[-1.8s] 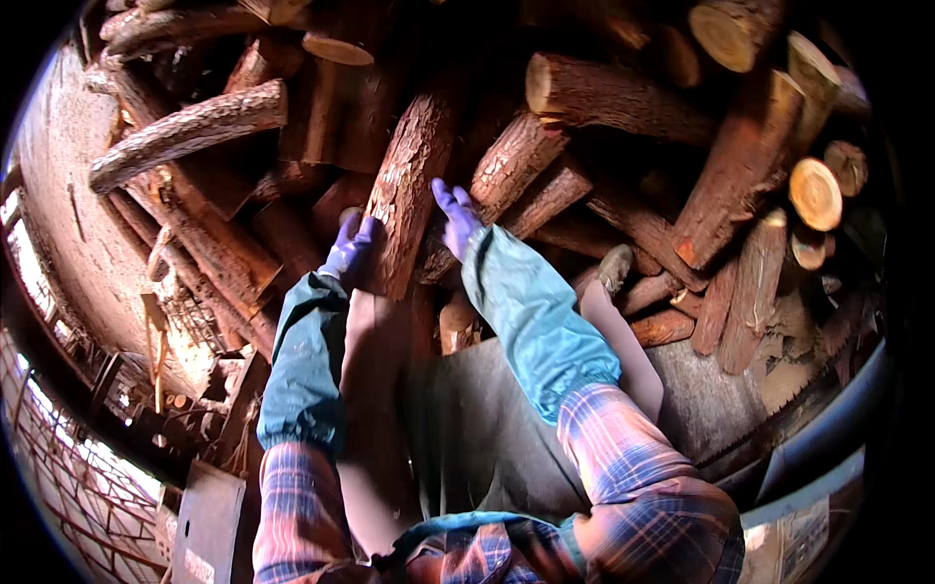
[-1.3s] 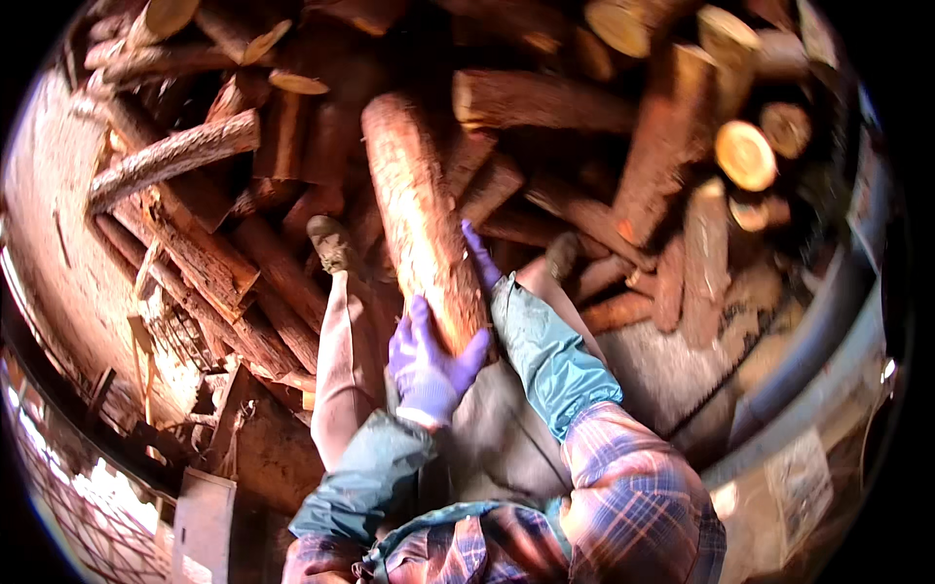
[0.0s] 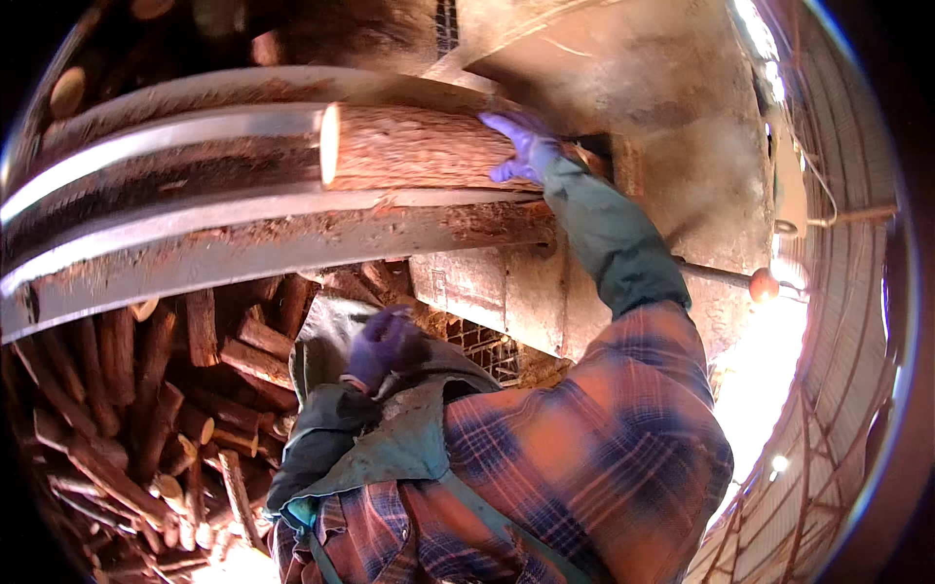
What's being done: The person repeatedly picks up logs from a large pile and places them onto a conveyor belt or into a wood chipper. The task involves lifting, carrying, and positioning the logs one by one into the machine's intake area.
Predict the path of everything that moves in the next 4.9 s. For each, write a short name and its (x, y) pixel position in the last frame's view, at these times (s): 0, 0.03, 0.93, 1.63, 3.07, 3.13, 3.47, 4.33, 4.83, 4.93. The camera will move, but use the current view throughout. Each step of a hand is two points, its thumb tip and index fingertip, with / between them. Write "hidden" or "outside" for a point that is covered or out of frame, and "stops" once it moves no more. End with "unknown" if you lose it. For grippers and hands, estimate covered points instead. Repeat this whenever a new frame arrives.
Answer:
reddish flaky-barked log: (257, 365) (257, 365) (253, 356) (323, 395) (417, 156) (423, 155) (470, 150) (465, 188) (461, 215) (461, 215)
thick dark reddish log: (158, 426) (158, 426) (158, 426) (158, 426) (158, 426) (158, 426) (158, 426) (162, 330) (152, 407) (142, 416)
left hand: (401, 324)/(404, 311) (384, 321)/(387, 307) (291, 369)/(294, 363) (305, 411)/(306, 391) (361, 290)/(355, 282) (351, 289)/(347, 282) (274, 316)/(273, 307) (205, 325)/(211, 319) (225, 402)/(235, 384) (212, 420)/(224, 400)
right hand: (498, 165)/(485, 120) (499, 155)/(484, 113) (214, 327)/(203, 331) (310, 402)/(312, 390) (477, 189)/(469, 121) (484, 186)/(477, 120) (507, 175)/(512, 132) (215, 255)/(217, 262) (181, 381)/(188, 387) (150, 401)/(159, 400)

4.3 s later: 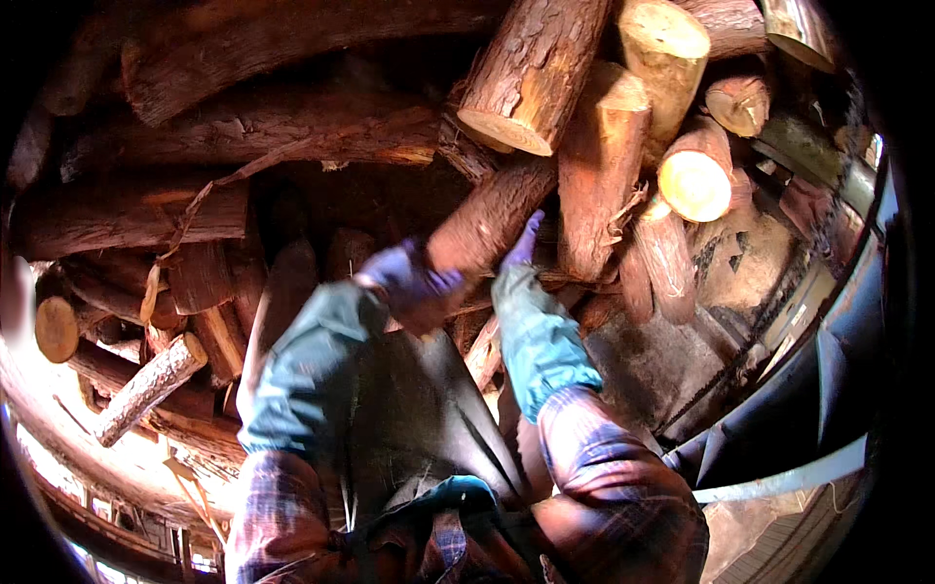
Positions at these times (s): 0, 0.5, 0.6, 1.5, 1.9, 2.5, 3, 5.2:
thick dark reddish log: (475, 234) (464, 453) (471, 510) (736, 451) (727, 477) (727, 477) (727, 477) hidden
straight reddish-brown log: (536, 61) (536, 61) (536, 61) (536, 61) (536, 61) outside (440, 556) hidden
left hand: (459, 273)/(438, 246) (498, 516)/(487, 467) (461, 539)/(459, 484) (598, 509)/(600, 484) (546, 398)/(534, 291) (504, 26)/(495, 27) outside/(385, 523) (117, 455)/(129, 411)
right hand: (540, 210)/(508, 196) (541, 491)/(471, 459) outside/(512, 540) (733, 490)/(745, 469) (643, 307)/(596, 272) (562, 152)/(499, 149) (443, 541)/(366, 525) (164, 472)/(157, 451)

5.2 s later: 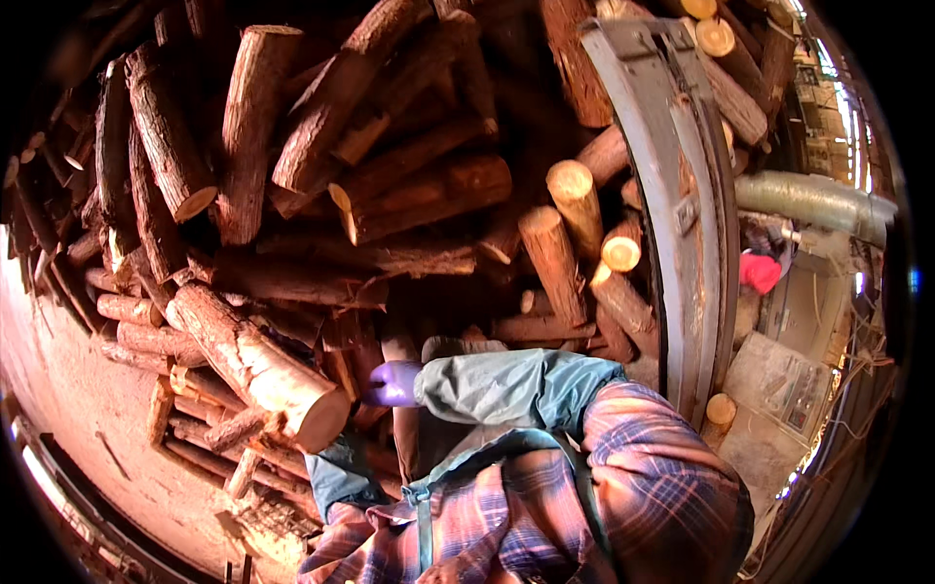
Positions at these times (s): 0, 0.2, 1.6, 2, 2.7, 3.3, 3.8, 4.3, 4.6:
log with pale patchy bark: (256, 365) (247, 371) hidden hidden (206, 323) stops
thick red-brown log: hidden hidden (689, 402) (704, 402) (706, 423) stops
curved rough-barked log: (343, 91) (343, 91) (343, 91) (343, 91) (343, 91) (313, 111) stops
brown log with a notched end: (406, 88) (406, 88) (406, 88) (406, 88) (406, 88) (406, 88) (397, 85) (437, 156) (424, 307)
left hand: (289, 400)/(299, 382) (267, 416)/(276, 395) (620, 364)/(652, 364) (671, 448)/(670, 443) (287, 193)/(303, 199) (277, 158)/(302, 157) (375, 145)/(342, 123) (446, 254)/(431, 234) (410, 288)/(413, 288)
right hand: (361, 379)/(362, 368) (345, 315)/(339, 309) (734, 441)/(742, 376) (715, 436)/(724, 428) (435, 232)/(428, 214) (403, 92)/(393, 96) (414, 107)/(384, 103) (458, 199)/(425, 211) (427, 328)/(442, 327)

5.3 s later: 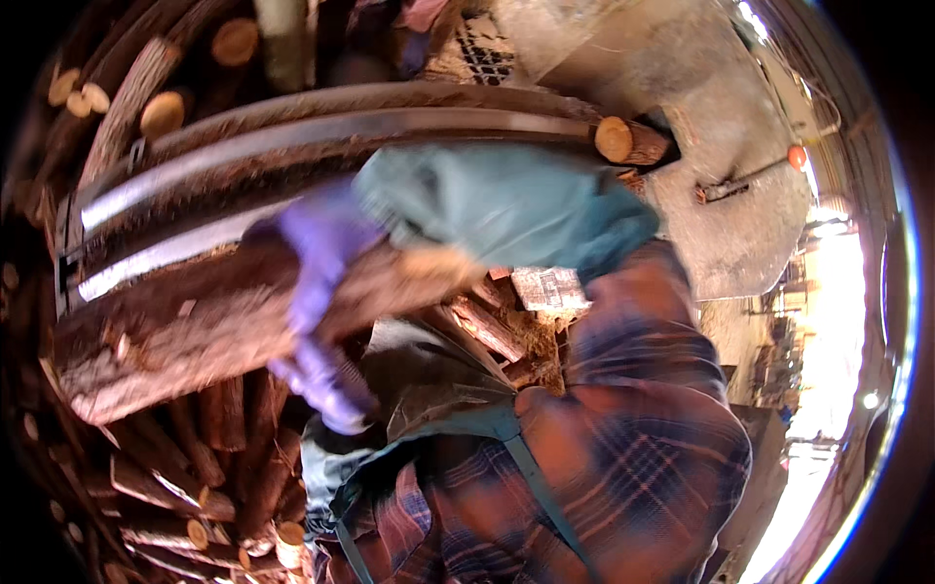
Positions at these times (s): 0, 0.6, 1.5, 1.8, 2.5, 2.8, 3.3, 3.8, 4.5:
brown log with a notched end: (256, 321) (546, 128) (600, 132) (620, 135) (620, 135) hidden hidden hidden hidden
log with pale furrowed bark: hidden hidden (171, 430) (234, 446) (337, 151) (453, 129) (481, 167) (481, 167) hidden
slender reddish log: (154, 316) (154, 316) (154, 316) (154, 316) (154, 316) (154, 316) (154, 316) (228, 378) (189, 219)
left hand: (356, 365)/(342, 326) (448, 353)/(447, 328) (192, 449)/(196, 439) (204, 453)/(209, 433) (362, 297)/(359, 243) (407, 332)/(399, 308) (305, 409)/(303, 399) (289, 427)/(300, 415) (275, 316)/(251, 280)
right hand: (348, 293)/(299, 271) (564, 127)/(552, 90) (174, 436)/(182, 404) (271, 460)/(274, 447) (469, 178)/(445, 101) (530, 156)/(516, 104) (277, 343)/(260, 306) (294, 383)/(297, 368) (329, 234)/(285, 137)

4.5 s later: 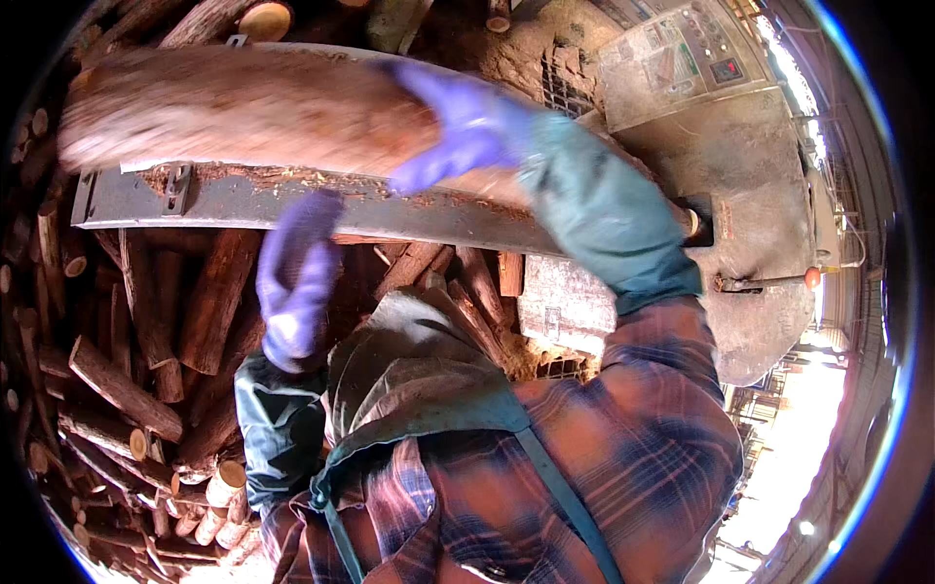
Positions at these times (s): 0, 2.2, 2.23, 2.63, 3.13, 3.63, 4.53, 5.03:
curved rough-barked log: hidden (217, 347) (208, 343) (375, 112) (448, 95) (506, 118) (592, 163) (592, 163)
slender reddish log: (278, 124) (537, 167) (537, 167) hidden hidden hidden hidden hidden
thick slightly bent log: (126, 388) (126, 388) (126, 388) (126, 388) (126, 388) (126, 388) (226, 435) (182, 287)
left hand: (321, 253)/(304, 210) (227, 398)/(207, 385) (220, 393)/(197, 385) (365, 279)/(399, 219) (237, 381)/(242, 375) (232, 452)/(220, 463) (214, 455)/(212, 429) (170, 351)/(182, 305)
right hand: (403, 191)/(386, 86) (239, 382)/(228, 342) (241, 378)/(226, 331) (478, 150)/(438, 74) (342, 208)/(328, 164) (76, 326)/(78, 300) (262, 432)/(258, 409) (224, 328)/(186, 252)

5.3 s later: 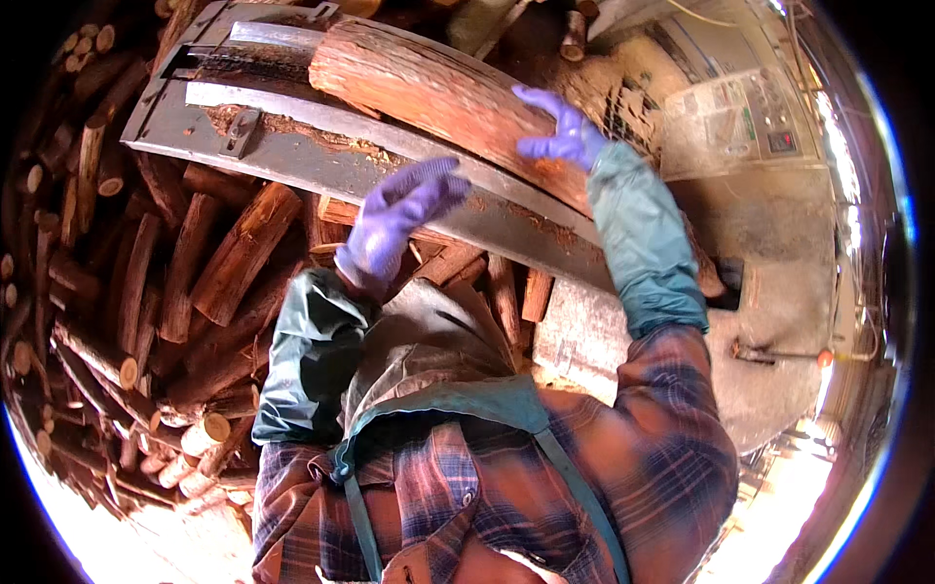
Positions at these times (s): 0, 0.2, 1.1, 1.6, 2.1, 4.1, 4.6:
thick slightly bent log: (446, 105) (458, 114) (330, 224) (330, 224) (330, 224) hidden hidden
smooth dark red log: (216, 383) (216, 383) (235, 380) (226, 397) (308, 380) hidden hidden
long rough log with a split end: (252, 325) (252, 325) (252, 325) (252, 325) (252, 325) (254, 335) (275, 369)
left hand: (422, 196)/(441, 165) (383, 263)/(390, 257) (185, 395)/(180, 401) (174, 408)/(175, 406) (300, 408)/(317, 401) (264, 333)/(261, 333) (238, 387)/(244, 371)
right hand: (526, 146)/(515, 94) (535, 124)/(528, 94) (252, 372)/(262, 379) (243, 350)/(233, 369) (294, 358)/(300, 369) (273, 283)/(274, 271) (239, 344)/(252, 340)

